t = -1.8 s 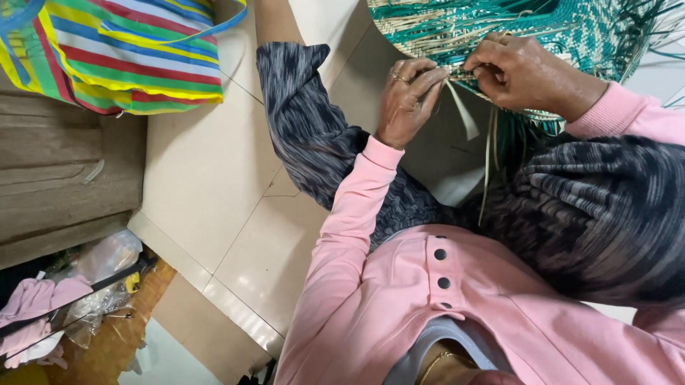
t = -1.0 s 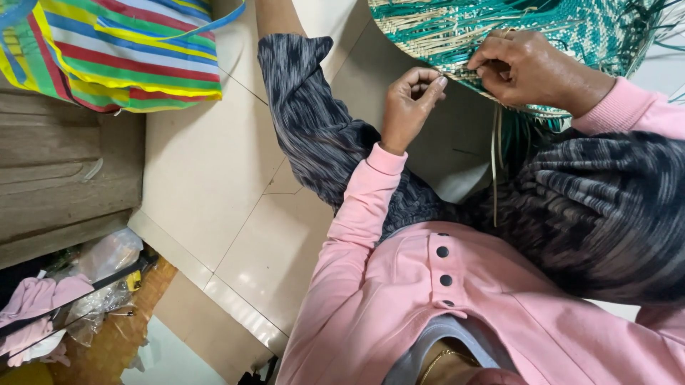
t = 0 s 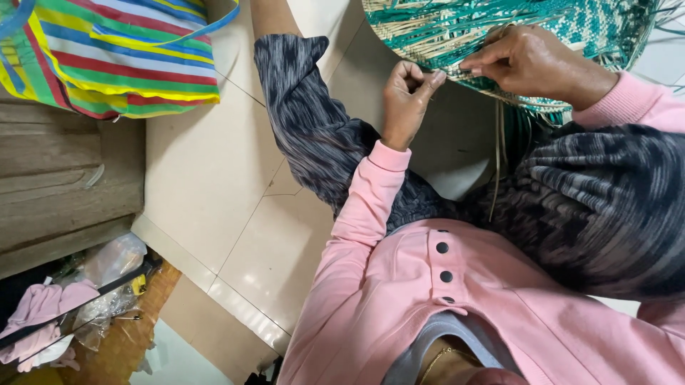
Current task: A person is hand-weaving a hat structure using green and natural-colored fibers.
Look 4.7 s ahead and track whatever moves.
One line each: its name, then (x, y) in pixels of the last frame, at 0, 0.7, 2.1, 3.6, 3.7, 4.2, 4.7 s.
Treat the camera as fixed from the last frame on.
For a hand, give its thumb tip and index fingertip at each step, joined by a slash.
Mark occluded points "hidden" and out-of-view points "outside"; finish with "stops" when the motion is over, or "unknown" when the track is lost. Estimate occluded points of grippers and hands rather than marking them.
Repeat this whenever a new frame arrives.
left hand: (440, 76)/(420, 81) (429, 65)/(429, 81) (441, 85)/(433, 68) (438, 75)/(446, 79) (437, 73)/(447, 79) (439, 72)/(442, 86) (439, 77)/(440, 76)
right hand: (483, 68)/(462, 67) (510, 66)/(461, 72) (501, 74)/(466, 75) (482, 71)/(461, 73) (486, 70)/(461, 72) (503, 72)/(467, 69) (485, 70)/(465, 71)

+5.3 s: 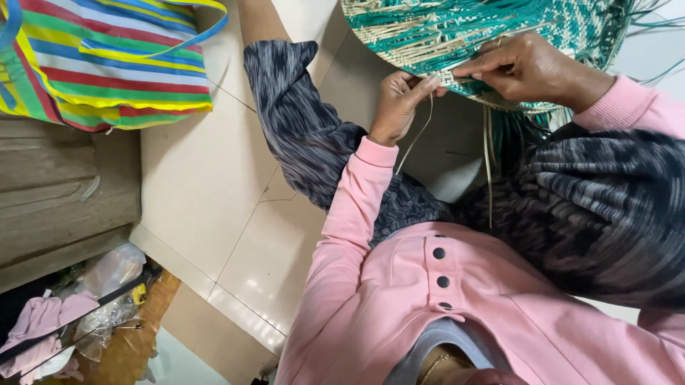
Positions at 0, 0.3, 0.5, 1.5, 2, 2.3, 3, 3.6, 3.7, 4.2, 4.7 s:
left hand: (433, 82)/(436, 77) (429, 79)/(433, 75) (431, 79)/(433, 74) (428, 76)/(429, 80) (408, 81)/(402, 75) (433, 83)/(432, 78) (434, 97)/(435, 97) (433, 92)/(435, 88) (433, 91)/(435, 87) (432, 84)/(434, 96) (430, 84)/(426, 91)
right hand: (483, 76)/(457, 77) (491, 75)/(456, 73) (480, 76)/(453, 76) (470, 74)/(461, 75) (470, 68)/(460, 69) (474, 70)/(462, 70) (472, 71)/(466, 72) (473, 72)/(463, 73) (474, 74)/(463, 74) (464, 79)/(457, 74) (495, 71)/(458, 78)

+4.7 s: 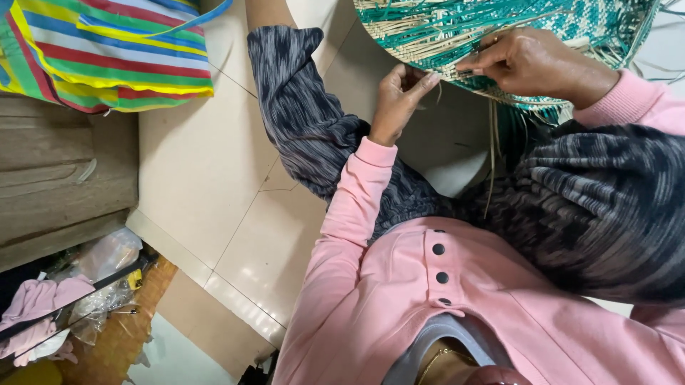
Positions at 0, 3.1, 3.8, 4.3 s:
left hand: (432, 77)/(428, 85) (381, 20)/(380, 24) (428, 61)/(433, 61) (428, 56)/(433, 53)
right hand: (499, 65)/(461, 72) outside (475, 45)/(432, 41) (468, 68)/(445, 63)

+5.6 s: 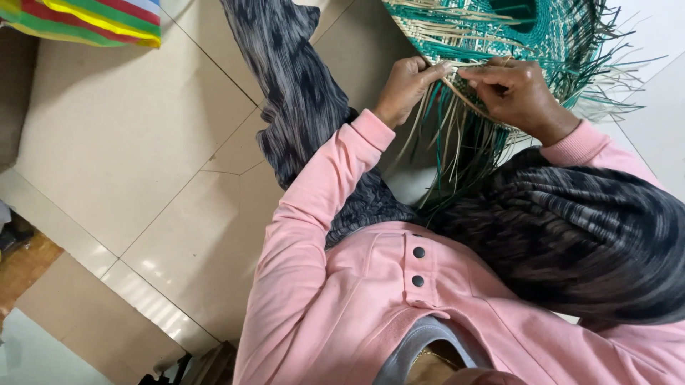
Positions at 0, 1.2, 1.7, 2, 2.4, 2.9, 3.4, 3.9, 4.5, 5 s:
green and natural woven hat: (498, 41) (497, 28) (488, 43) (492, 40) (486, 40) (509, 31) (523, 18) (528, 14) (512, 19) (514, 18)
left hand: (446, 67)/(437, 82) (438, 67)/(436, 68) (434, 70)/(431, 78) (439, 72)/(434, 79) (437, 68)/(438, 67) (430, 54)/(431, 67) (451, 70)/(454, 63) (448, 72)/(448, 70) (440, 70)/(439, 73) (442, 68)/(439, 70)
right hand: (478, 83)/(461, 73) (485, 78)/(472, 75) (479, 84)/(463, 77) (476, 85)/(466, 79) (469, 75)/(472, 78) (482, 65)/(485, 60) (479, 72)/(476, 60) (483, 65)/(479, 54) (476, 70)/(475, 66) (475, 72)/(476, 70)

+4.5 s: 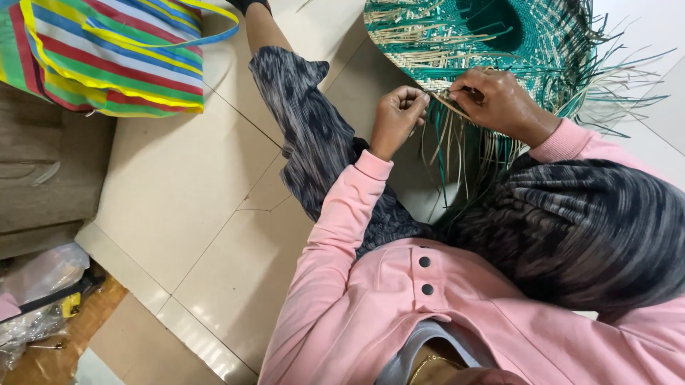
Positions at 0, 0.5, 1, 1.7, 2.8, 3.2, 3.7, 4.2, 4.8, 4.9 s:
green and natural woven hat: (479, 48) (480, 47) (472, 60) (471, 60) (472, 66) (468, 68) (467, 70) (460, 74) stops
left hand: (425, 100)/(426, 103) (426, 98)/(425, 100) (427, 98)/(425, 102) (425, 103)/(424, 102) (414, 94)/(419, 106) (408, 92)/(411, 101) (423, 100)/(425, 105) (423, 106)/(421, 103) stops
right hand: (456, 95)/(455, 92) (456, 97)/(456, 95) (453, 98)/(455, 97) (456, 101)/(454, 99) (484, 109)/(449, 103) (547, 92)/(516, 94) (562, 93)/(529, 90) (519, 83)/(497, 64) (570, 85)/(551, 75) (495, 78)/(486, 73)

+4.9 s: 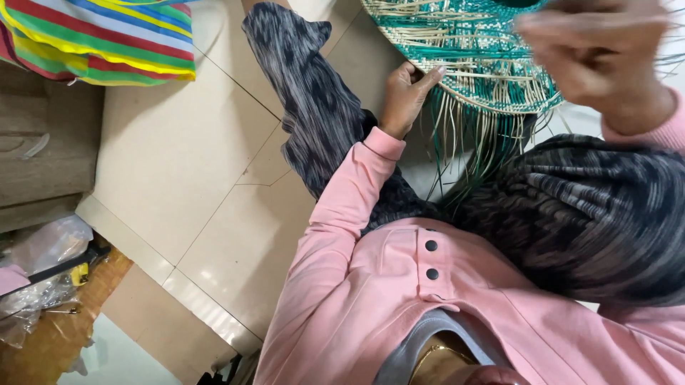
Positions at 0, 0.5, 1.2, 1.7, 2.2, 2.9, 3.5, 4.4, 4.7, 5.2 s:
green and natural woven hat: (482, 34) (486, 27) (487, 27) (486, 29) (488, 27) (497, 27) stops
left hand: (440, 72)/(436, 74) (426, 60)/(425, 77) (436, 69)/(436, 72) (438, 73)/(434, 76) (438, 69)/(438, 81) (447, 63)/(443, 80) (450, 76)/(448, 73) (432, 94)/(436, 85) (431, 87)/(436, 84) (433, 87)/(439, 81)
right hand: (527, 41)/(518, 37) (471, 76)/(455, 69) (483, 79)/(455, 78) (474, 75)/(453, 72) (488, 70)/(461, 64) (475, 65)/(479, 69) (480, 71)/(480, 70) (482, 68)/(482, 61) (479, 70)/(479, 64) (478, 74)/(479, 70)

